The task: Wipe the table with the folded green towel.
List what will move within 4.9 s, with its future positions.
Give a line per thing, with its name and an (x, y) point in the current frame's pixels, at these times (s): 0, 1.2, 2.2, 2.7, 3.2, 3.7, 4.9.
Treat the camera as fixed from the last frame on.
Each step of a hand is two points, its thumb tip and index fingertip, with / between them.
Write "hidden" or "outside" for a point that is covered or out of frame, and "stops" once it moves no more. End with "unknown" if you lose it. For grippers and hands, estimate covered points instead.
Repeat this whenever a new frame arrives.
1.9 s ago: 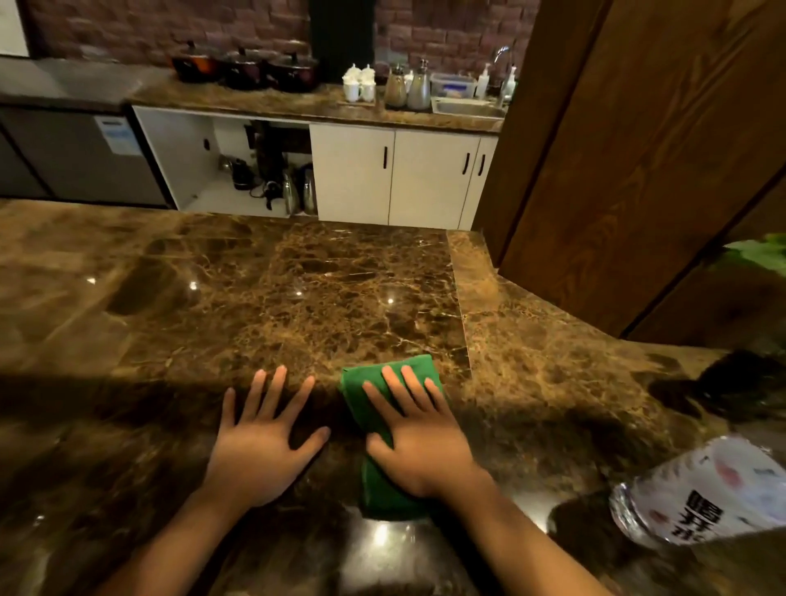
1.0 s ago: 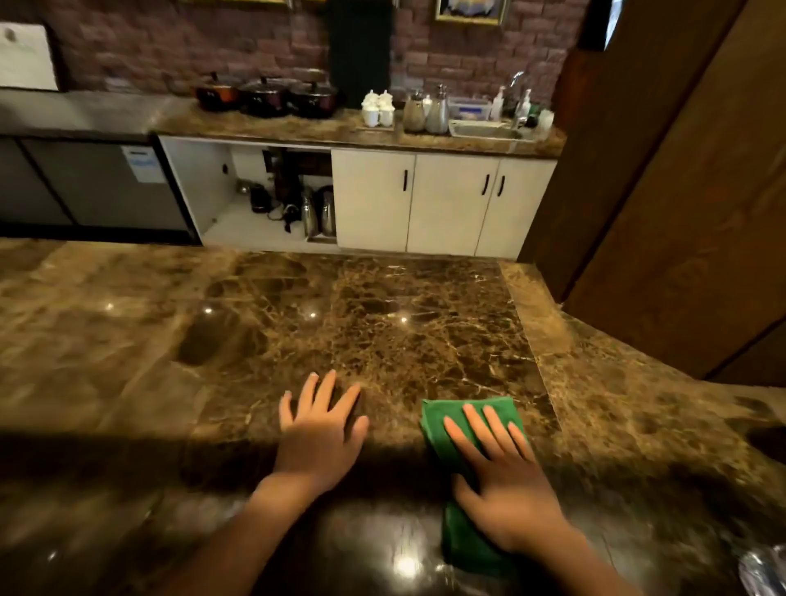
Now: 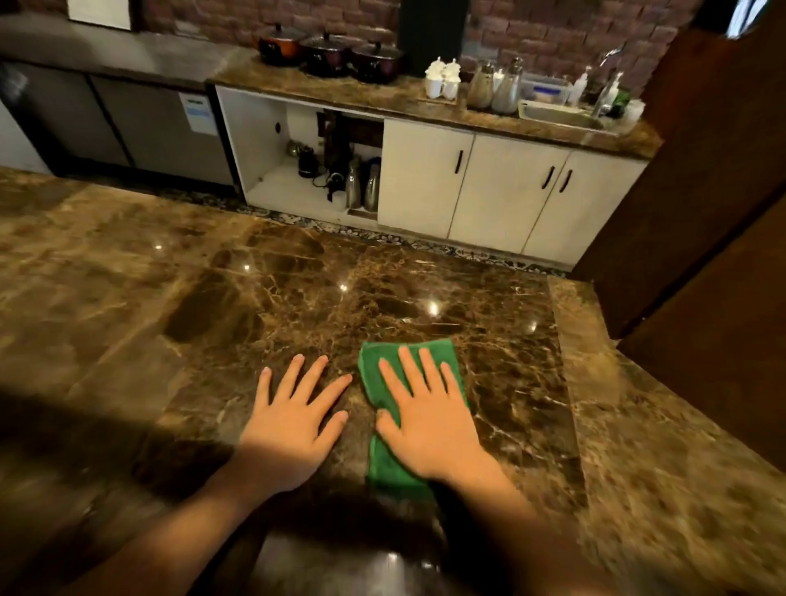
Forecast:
folded green towel: (411, 412) (434, 427) (317, 406) (414, 287) (245, 379) (340, 282) (280, 270)
left hand: (342, 412)/(349, 371) (282, 384)/(278, 333) (234, 357)/(247, 322) (200, 349)/(201, 314) (179, 336)/(193, 312) (168, 331)/(174, 301) (49, 307)/(59, 273)
right hand: (380, 411)/(386, 358) (397, 421)/(412, 368) (276, 403)/(296, 354) (385, 270)/(409, 252) (211, 378)/(232, 328) (310, 262)/(336, 243) (247, 255)/(281, 235)

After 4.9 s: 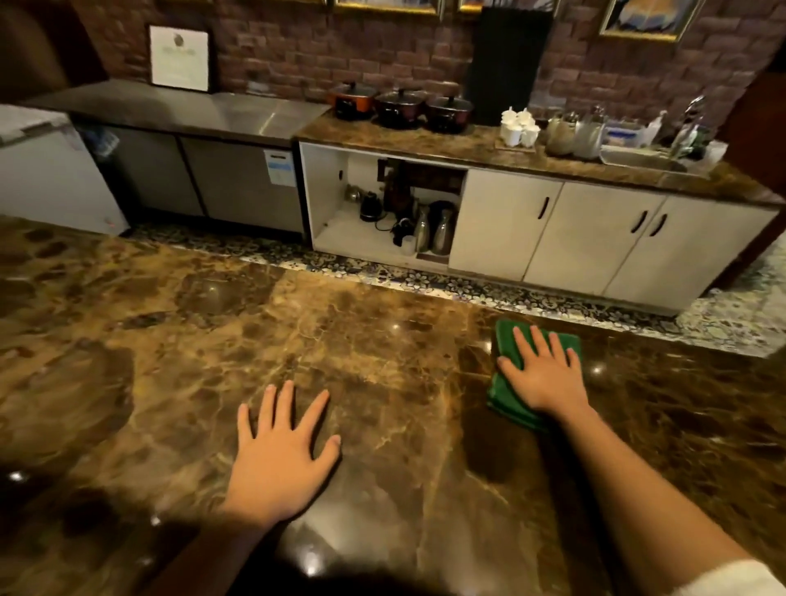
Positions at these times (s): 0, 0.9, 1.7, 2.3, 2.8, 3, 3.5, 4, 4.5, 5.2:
folded green towel: (536, 374) (424, 493) (299, 419) (382, 367) (288, 342) (231, 424) (365, 347) (204, 343) (255, 361) (97, 359)
left hand: (334, 436)/(322, 389) (264, 415)/(264, 377) (232, 421)/(247, 386) (166, 402)/(175, 360) (167, 401)/(175, 359) (158, 398)/(170, 356) (115, 367)/(128, 332) (121, 371)/(132, 335) (31, 341)/(57, 312) (42, 341)/(61, 311)
right hand: (500, 357)/(517, 329) (387, 503)/(401, 449) (261, 417)/(272, 368) (349, 347)/(378, 320) (250, 332)/(278, 302) (193, 419)/(220, 368) (338, 326)/(366, 307) (169, 330)/(198, 301) (225, 337)/(269, 314) (55, 351)/(101, 321)

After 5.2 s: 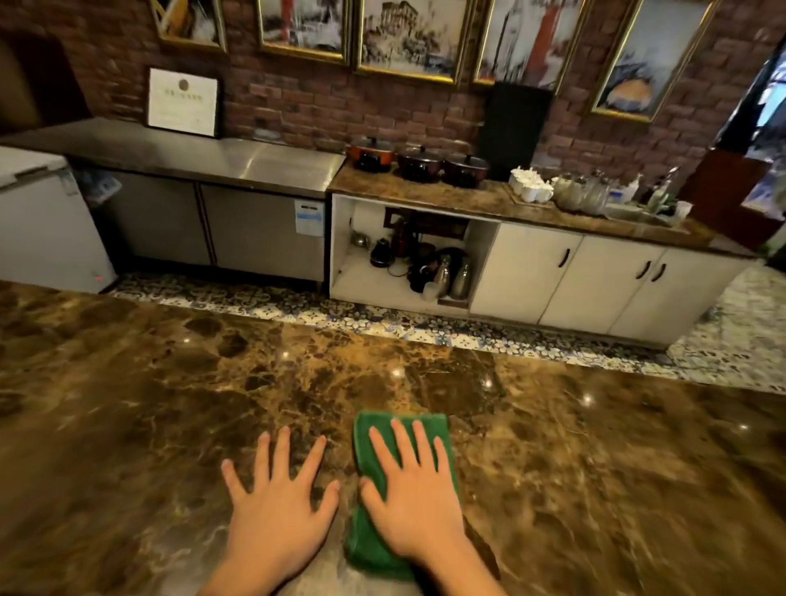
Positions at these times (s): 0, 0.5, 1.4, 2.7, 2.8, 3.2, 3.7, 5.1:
folded green towel: (402, 489) (504, 438) (356, 538) (325, 503) (359, 459) (334, 354) (182, 505) (241, 398)
left hand: (336, 475)/(321, 430) (259, 478)/(250, 424) (195, 463)/(191, 411) (113, 444)/(126, 399) (93, 443)/(109, 405) (89, 448)/(112, 410) (62, 440)/(68, 400) outside
right hand: (360, 487)/(368, 438) (473, 416)/(488, 387) (319, 529)/(329, 467) (298, 478)/(325, 427) (330, 434)/(354, 394) (302, 338)/(327, 319) (144, 498)/(169, 435) (212, 379)/(247, 351)

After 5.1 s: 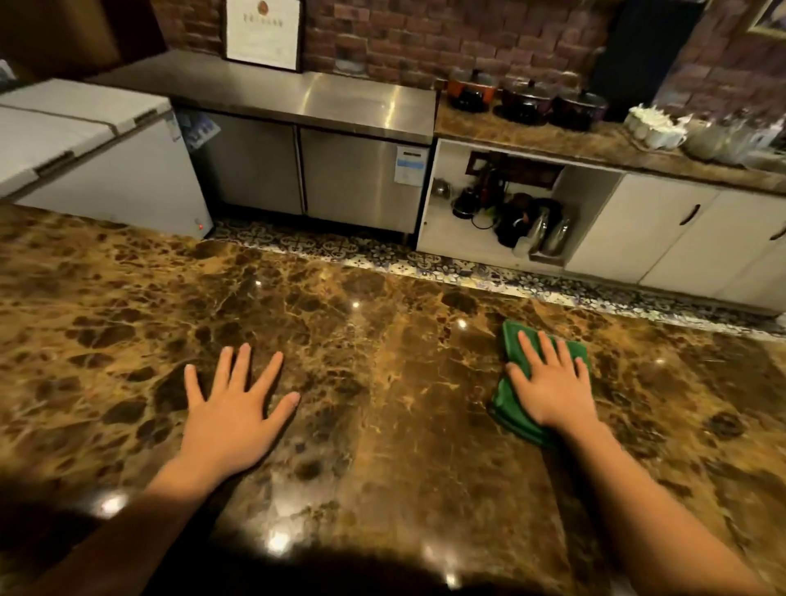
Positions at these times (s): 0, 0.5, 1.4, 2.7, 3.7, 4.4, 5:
folded green towel: (540, 381) (410, 330) (446, 320) (362, 304) (308, 357) (100, 375) (258, 329)
left hand: (292, 389)/(276, 348) (293, 387)/(275, 345) (194, 402)/(190, 352) (102, 389)/(109, 342) outside/(19, 342) outside/(28, 347) outside
right hand: (511, 361)/(524, 331) (380, 315)/(396, 288) (416, 302)/(440, 283) (331, 289)/(355, 268) (276, 335)/(309, 308) (52, 365)/(99, 321) (226, 309)/(262, 287)

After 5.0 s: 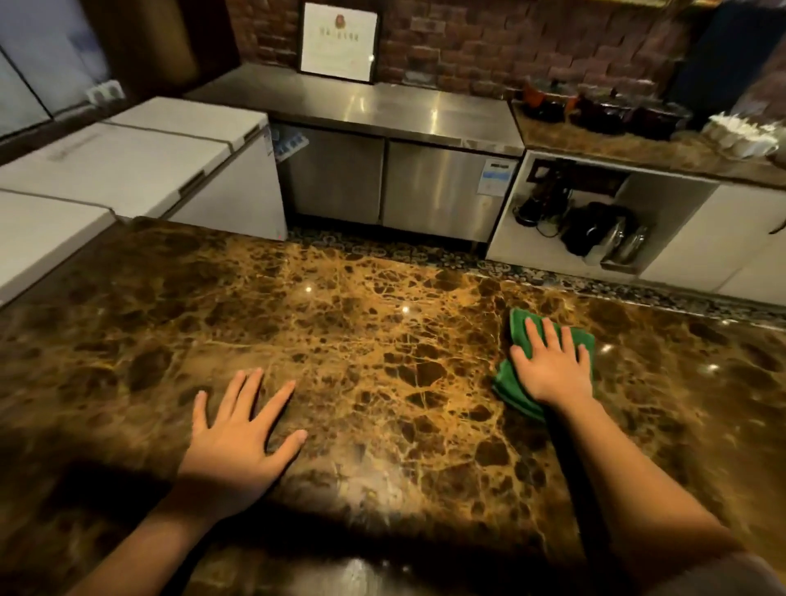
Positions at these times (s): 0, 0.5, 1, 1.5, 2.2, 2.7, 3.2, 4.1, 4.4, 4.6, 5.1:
folded green towel: (545, 364) (364, 352) (400, 454) (388, 296) (385, 379) (289, 286) (197, 472) (210, 295) (117, 419) (189, 417) (248, 253)
left hand: (301, 433)/(289, 379) (290, 425)/(282, 381) (188, 394)/(192, 346) (183, 399)/(195, 355) (109, 379)/(113, 337) (114, 378)/(114, 334) (73, 372)/(87, 342) (30, 367)/(52, 336) (11, 363)/(44, 334) outside/(16, 330) outside/(24, 333)
right hand: (514, 345)/(530, 320) (329, 346)/(341, 310) (367, 452)/(388, 403) (358, 281)/(379, 260) (358, 360)/(375, 321) (256, 277)/(276, 252) (166, 467)/(205, 410) (173, 283)/(204, 258) (63, 425)/(107, 375) (158, 416)/(190, 365) (216, 241)/(245, 224)

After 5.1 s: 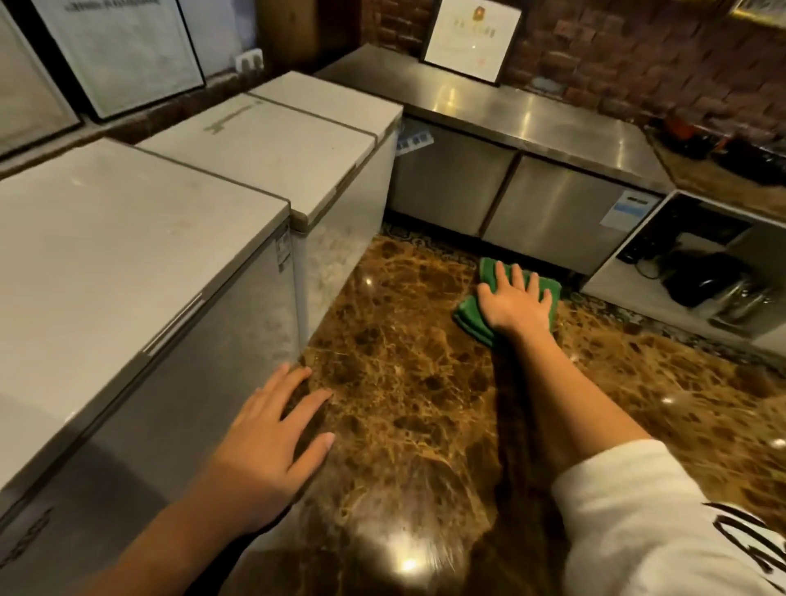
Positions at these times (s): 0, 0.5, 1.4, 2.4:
folded green towel: (508, 302) (415, 382) outside outside
left hand: (330, 435)/(332, 389) (315, 418)/(313, 376) outside/(410, 545) outside
right hand: (481, 285)/(499, 265) (386, 372)/(387, 325) outside outside

